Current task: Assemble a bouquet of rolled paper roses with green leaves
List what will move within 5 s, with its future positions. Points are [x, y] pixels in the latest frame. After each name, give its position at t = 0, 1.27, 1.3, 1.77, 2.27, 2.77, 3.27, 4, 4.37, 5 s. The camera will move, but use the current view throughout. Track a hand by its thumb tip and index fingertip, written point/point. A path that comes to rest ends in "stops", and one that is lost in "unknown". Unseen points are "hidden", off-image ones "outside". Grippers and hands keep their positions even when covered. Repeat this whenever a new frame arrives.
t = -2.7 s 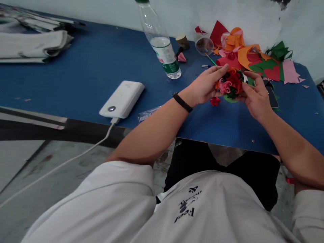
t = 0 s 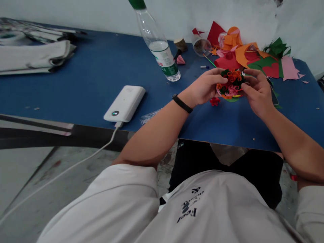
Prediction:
dark green rolled paper leaf: hidden hidden hidden hidden hidden hidden hidden hidden [238, 79] [243, 87]
left hand: [229, 80]/[227, 74] [231, 87]/[229, 73] [231, 88]/[229, 74] [232, 89]/[229, 73] [236, 86]/[228, 69] [228, 71]/[226, 72] [230, 74]/[230, 77] [229, 87]/[228, 73] [229, 88]/[230, 75] unknown
right hand: [239, 86]/[243, 73] [236, 90]/[242, 73] [236, 90]/[242, 73] [235, 90]/[241, 74] [232, 95]/[240, 71] [235, 90]/[243, 72] [238, 87]/[240, 73] [237, 90]/[239, 79] [234, 90]/[236, 81] [240, 84]/[243, 84]

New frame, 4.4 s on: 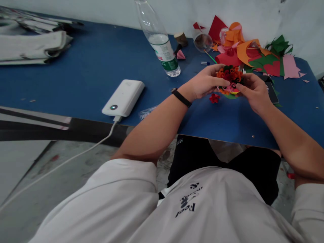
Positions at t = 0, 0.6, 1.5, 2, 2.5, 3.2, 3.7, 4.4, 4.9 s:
bouquet of rolled paper roses: [229, 79] [229, 83] [229, 88] [230, 90] [230, 89] [232, 87] [231, 85] stops
dark green rolled paper leaf: [239, 76] [244, 84] hidden hidden hidden hidden hidden hidden hidden
right hand: [234, 87]/[236, 78] [240, 81]/[243, 81] [234, 93]/[233, 89] [238, 90]/[234, 92] [239, 88]/[236, 88] [241, 83]/[242, 77] [243, 86]/[240, 84] [238, 88]/[231, 88] [239, 88]/[236, 87]

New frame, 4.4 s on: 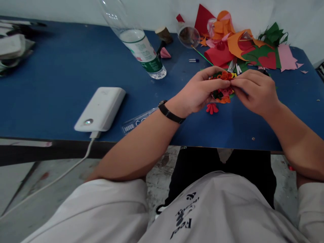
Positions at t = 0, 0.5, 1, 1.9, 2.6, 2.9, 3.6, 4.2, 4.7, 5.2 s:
bouquet of rolled paper roses: [223, 86] [223, 85] [222, 86] [222, 84] [222, 86] [223, 85] [224, 80] [227, 77] [227, 74] [215, 70]
left hand: [232, 82]/[226, 76] [233, 83]/[229, 72] [231, 81]/[226, 75] [228, 74]/[226, 76] [225, 74]/[226, 76] [224, 73]/[229, 73] [229, 80]/[222, 67] [224, 82]/[223, 72] [222, 70]/[221, 68] [217, 67]/[216, 66]
right hand: [233, 87]/[225, 87] [234, 87]/[230, 86] [231, 86]/[226, 86] [226, 94]/[230, 76] [221, 107]/[229, 70] [225, 101]/[228, 78] [225, 105]/[229, 67] [225, 99]/[237, 61] [228, 85]/[235, 71] [222, 92]/[224, 85]

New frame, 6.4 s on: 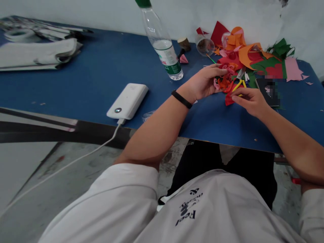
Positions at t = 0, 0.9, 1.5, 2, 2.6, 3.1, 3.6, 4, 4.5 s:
bouquet of rolled paper roses: [225, 78] [227, 84] [227, 83] [205, 44] [186, 35] [157, 22] [228, 75] [226, 80] [224, 81]
red rolled paper rose: [229, 99] [242, 114] [223, 112] [221, 119] [223, 118] [224, 116] [227, 107] [228, 105] [232, 111]
right hand: [229, 100]/[230, 100] [243, 118]/[243, 112] [232, 125]/[230, 114] [223, 123]/[227, 121] [221, 125]/[220, 119] [222, 124]/[226, 115] [226, 109]/[226, 106] [228, 107]/[228, 104] [235, 109]/[231, 107]

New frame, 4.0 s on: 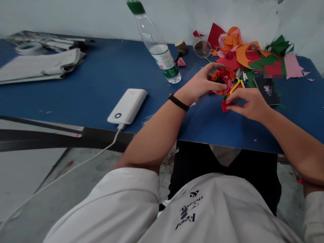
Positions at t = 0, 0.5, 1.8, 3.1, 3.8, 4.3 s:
bouquet of rolled paper roses: [223, 81] [221, 82] [228, 92] [228, 92] [230, 90] [230, 88]
red rolled paper rose: [225, 106] [231, 112] [229, 104] stops
left hand: [227, 89]/[225, 68] [228, 75]/[220, 73] [231, 89]/[234, 82] [233, 90]/[236, 82] [234, 88]/[235, 78] [235, 86]/[232, 76]
right hand: [226, 107]/[226, 105] [234, 109]/[230, 108] [231, 98]/[232, 95] [235, 93]/[232, 95] [232, 90]/[236, 92] [236, 90]/[236, 85]

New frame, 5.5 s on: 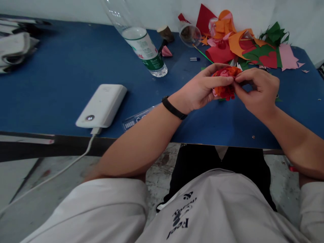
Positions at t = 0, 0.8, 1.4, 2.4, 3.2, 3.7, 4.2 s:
left hand: [233, 78]/[230, 66] [230, 70]/[225, 66] [233, 84]/[224, 77] [232, 90]/[220, 75] unknown
right hand: [232, 82]/[232, 83] [233, 79]/[229, 76] [233, 93]/[232, 80] [232, 93]/[225, 93] [232, 94]/[231, 90] [232, 94]/[229, 94] [227, 100]/[229, 93]

